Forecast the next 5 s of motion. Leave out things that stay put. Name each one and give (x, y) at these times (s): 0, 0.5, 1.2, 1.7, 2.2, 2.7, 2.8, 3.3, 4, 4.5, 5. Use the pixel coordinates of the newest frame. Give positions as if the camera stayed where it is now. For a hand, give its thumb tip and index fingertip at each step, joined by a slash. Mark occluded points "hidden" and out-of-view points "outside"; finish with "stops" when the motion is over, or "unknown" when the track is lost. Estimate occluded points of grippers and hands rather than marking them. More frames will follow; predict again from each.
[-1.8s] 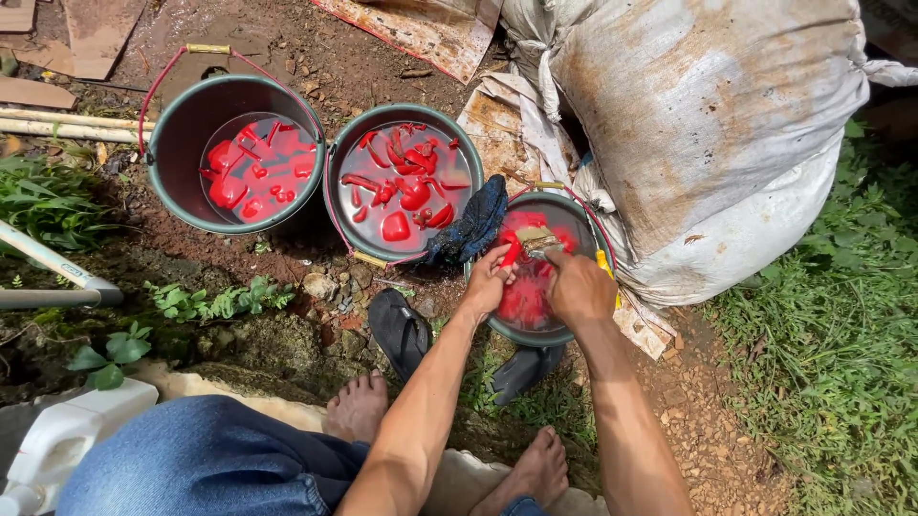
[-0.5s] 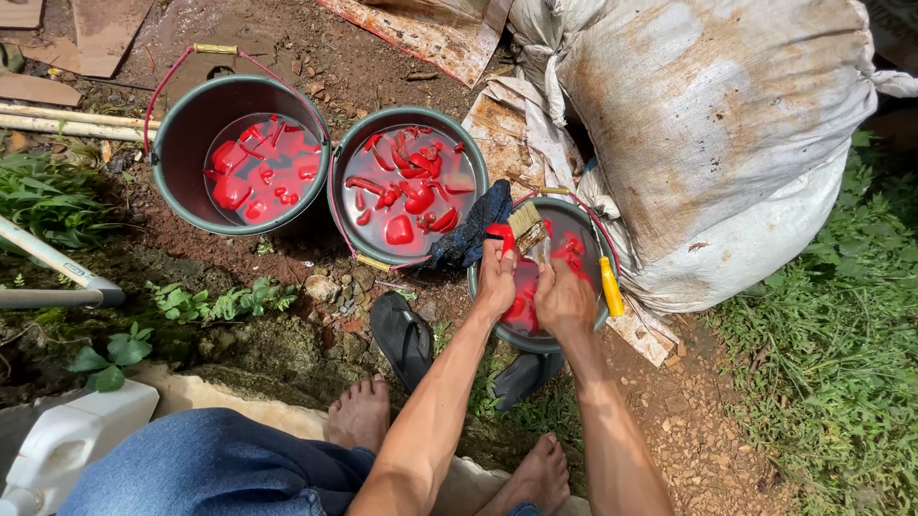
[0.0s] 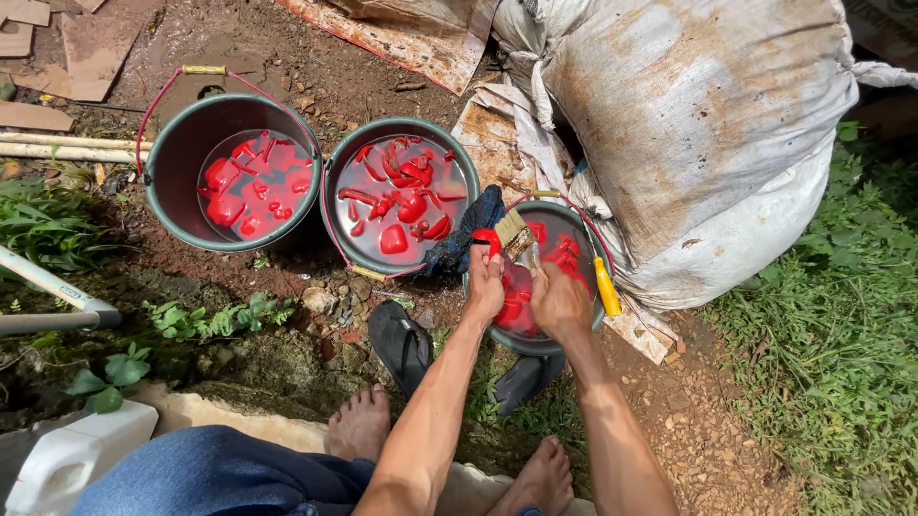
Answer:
flat paintbrush: (524, 247) (525, 245) (509, 249) (547, 225) (517, 236) (536, 227) (524, 227) (519, 228) (522, 225) (533, 302) (538, 263)
red plastic piece: (488, 241) (487, 242) (476, 233) (489, 217) (480, 220) (490, 217) (485, 218) (482, 221) (482, 219) (479, 233) (486, 247)
left hand: (494, 259)/(498, 256) (489, 258)/(492, 255) (483, 249)/(487, 246) (489, 241)/(493, 238) (486, 243)/(490, 239) (489, 240)/(494, 235) (489, 240)/(495, 235) (488, 240)/(493, 235) (486, 239)/(491, 236) (454, 234)/(469, 237) (484, 246)/(476, 229)
right hand: (534, 276)/(535, 279) (534, 276)/(537, 278) (527, 277)/(518, 259) (557, 267)/(550, 245) (528, 274)/(518, 254) (548, 265)/(547, 239) (540, 267)/(537, 239) (528, 268)/(525, 239) (532, 265)/(535, 228) (542, 322)/(546, 301) (565, 291)/(553, 276)

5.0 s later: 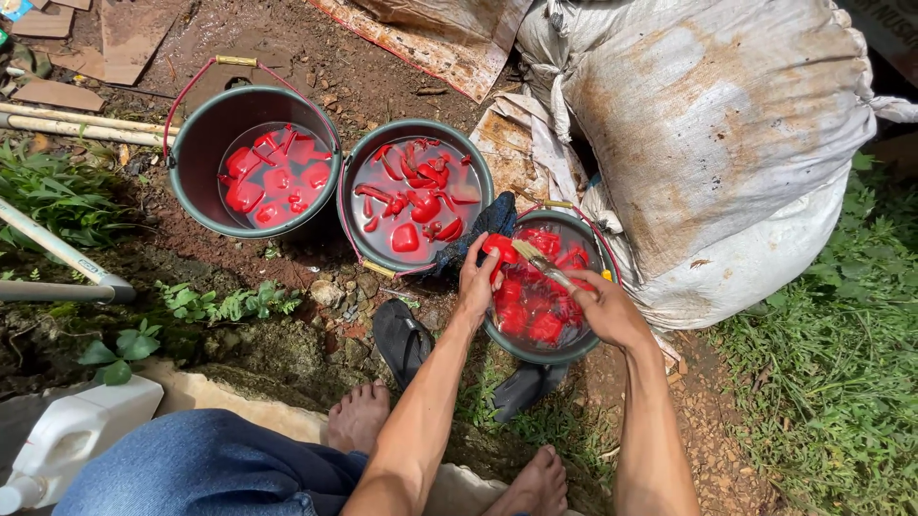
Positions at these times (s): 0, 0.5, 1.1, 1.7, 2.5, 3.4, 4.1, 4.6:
flat paintbrush: (549, 268) (533, 263) (557, 250) (541, 245) (536, 317) (551, 247) (546, 269) (578, 258)
red plastic piece: (498, 251) (493, 253) (492, 248) (493, 254) (486, 258) (511, 252) (504, 254) (517, 254)
left hand: (496, 250)/(489, 233) (484, 250)/(488, 236) (476, 247)/(489, 256) (476, 247)/(496, 262) (467, 240)/(491, 249) (500, 246)/(518, 235) (488, 235)/(514, 239) (494, 239)/(523, 239)
right hand: (576, 298)/(564, 282) (554, 289)/(548, 272) (570, 279)/(568, 259) (556, 279)/(554, 257) (544, 332)/(547, 329) (576, 279)/(567, 261) (574, 309)/(562, 286) (598, 309)/(589, 276)

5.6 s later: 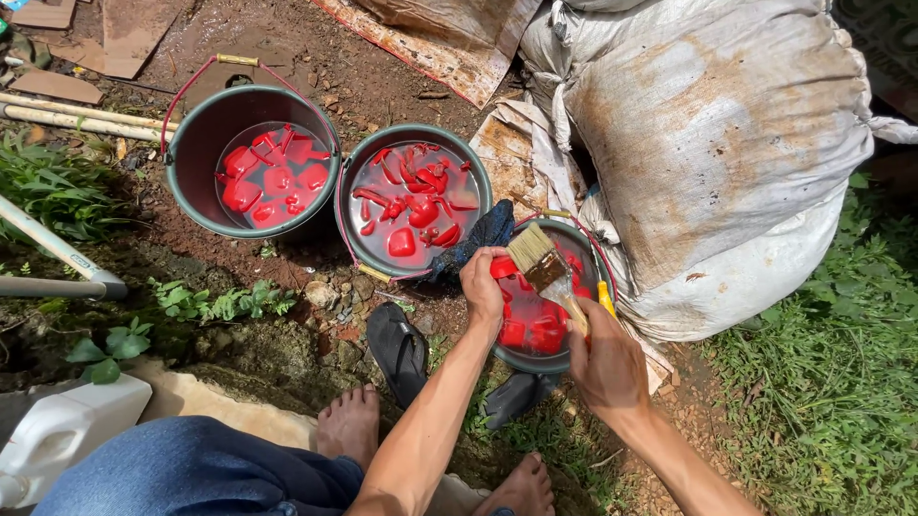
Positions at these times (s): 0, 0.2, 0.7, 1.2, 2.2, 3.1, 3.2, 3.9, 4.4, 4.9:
flat paintbrush: (549, 275) (553, 282) (569, 280) (591, 288) (567, 271) (579, 287) (573, 286) (565, 297) (572, 285) (560, 305)
red plastic piece: (503, 268) (507, 271) (508, 268) (501, 260) (520, 271) (512, 272) (514, 274) (529, 289) stops
left hand: (486, 254)/(507, 257) (485, 258)/(508, 260) (484, 263)/(506, 262) (487, 237)/(485, 253) (504, 260)/(520, 259) (496, 237)/(518, 254) (502, 244)/(522, 259) (524, 260)/(536, 266) (529, 265)/(531, 281) (528, 264)/(531, 278)
right hand: (578, 324)/(575, 303) (596, 325)/(583, 305) (608, 338)/(593, 311) (612, 334)/(615, 310) (598, 331)/(583, 297) (615, 334)/(599, 308) (611, 334)/(586, 307) (627, 342)/(572, 305) (624, 337)/(586, 304) (609, 338)/(575, 313)

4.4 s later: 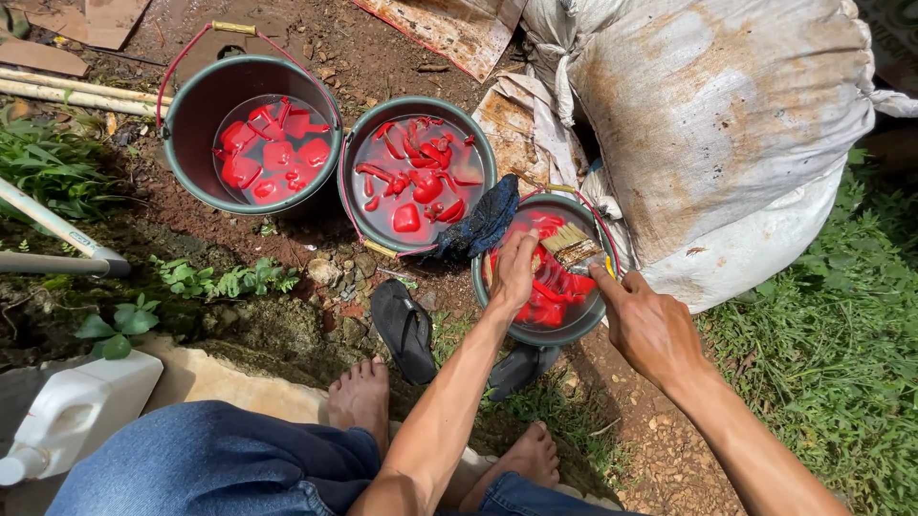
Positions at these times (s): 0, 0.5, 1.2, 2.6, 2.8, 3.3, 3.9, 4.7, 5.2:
flat paintbrush: (581, 257) (569, 277) (566, 277) (574, 270) (574, 265) (549, 268) (546, 275) stops
red plastic piece: (538, 264) (535, 269) (532, 272) (517, 276) (519, 269) (517, 256) stops
left hand: (536, 239)/(537, 255) (535, 238)/(537, 252) (530, 241)/(547, 237) (506, 265)/(513, 254) (508, 260)/(527, 249) (506, 237)/(529, 227) (506, 237)/(531, 230) (514, 236)/(539, 227) (513, 235)/(540, 227)
right hand: (633, 306)/(594, 275) (618, 307)/(584, 284) (617, 311)/(586, 293) (603, 290)/(586, 284) (619, 297)/(594, 288) (589, 293)/(556, 271) (585, 298)/(550, 280) (587, 295)/(554, 279) (585, 304)/(557, 292)

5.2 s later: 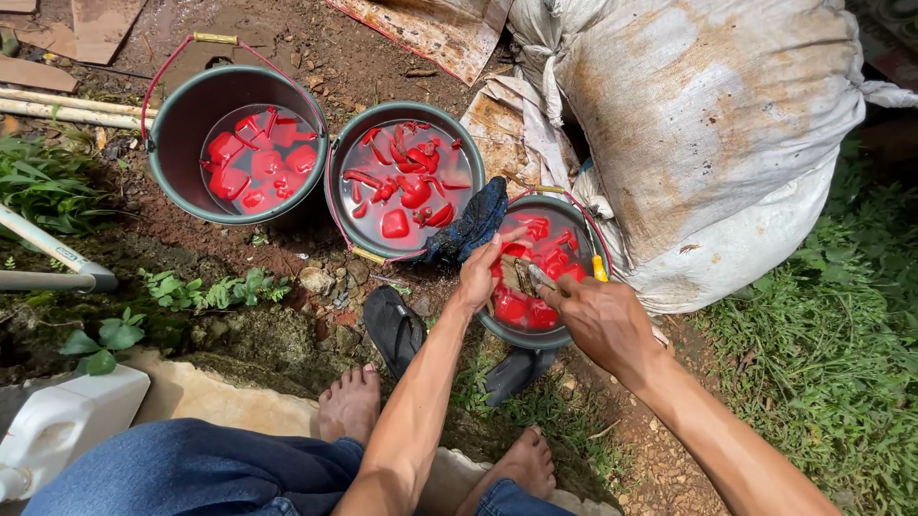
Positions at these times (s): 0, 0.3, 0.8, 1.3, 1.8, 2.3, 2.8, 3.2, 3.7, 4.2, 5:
flat paintbrush: (529, 278) (528, 282) (544, 274) (533, 266) (538, 280) (564, 296) (559, 286) (556, 269) (554, 268) (558, 256) (554, 253)
left hand: (497, 236)/(525, 227) (505, 233)/(533, 222) (495, 230)/(516, 215) (508, 238)/(522, 222) (507, 244)/(518, 227) (520, 271)/(513, 266) (528, 271)/(510, 273) (536, 268)/(515, 272) (540, 277)/(513, 275) (536, 281)/(514, 281) (538, 277)/(511, 262)
right hand: (570, 304)/(543, 293) (554, 306)/(540, 297) (578, 295)/(556, 285) (572, 295)/(546, 282) (574, 297)/(546, 290) (589, 333)/(570, 306) (590, 313)/(571, 292) (579, 289)/(568, 287) (582, 282)/(567, 279) (592, 285)/(579, 274) (577, 278)/(567, 269)

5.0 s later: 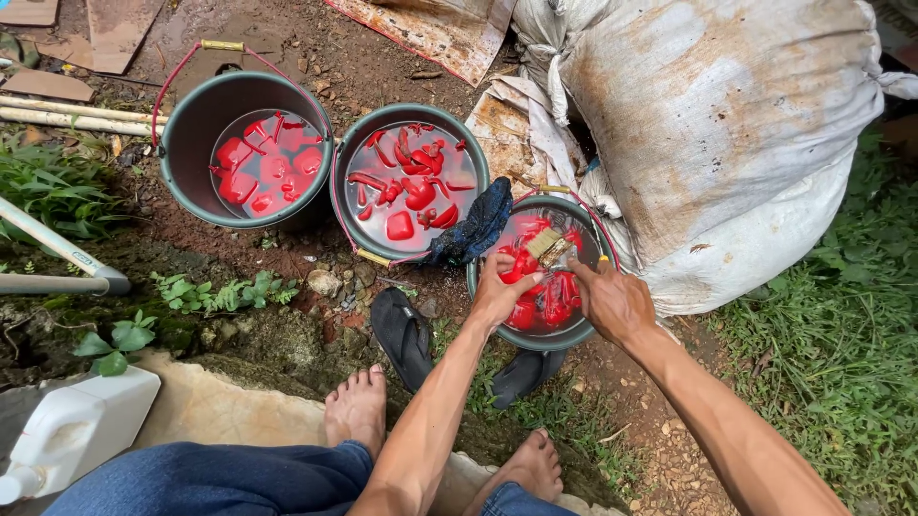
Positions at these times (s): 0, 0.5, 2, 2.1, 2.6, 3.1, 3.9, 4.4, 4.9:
flat paintbrush: (556, 254) (546, 265) (544, 265) (556, 252) (551, 263) (535, 273) (527, 272) (524, 276) (517, 290)
red plastic piece: (518, 264) (513, 270) (512, 276) (513, 270) (506, 272) (500, 278) (499, 282) (500, 275) (503, 273)
left hand: (540, 279)/(514, 265) (540, 280)/(503, 247) (528, 281)/(502, 269) (530, 281)/(501, 268) (527, 289)/(497, 249) (516, 298)/(493, 247) (513, 302)/(502, 245) (483, 251)/(507, 255) (490, 254)/(511, 259)
right hand: (580, 279)/(570, 270) (571, 286)/(559, 278) (565, 288)/(559, 282) (575, 282)/(567, 275) (577, 284)/(569, 275) (564, 291)/(555, 281) (557, 285)/(550, 282) (551, 298)/(534, 291) (565, 310)/(530, 293)

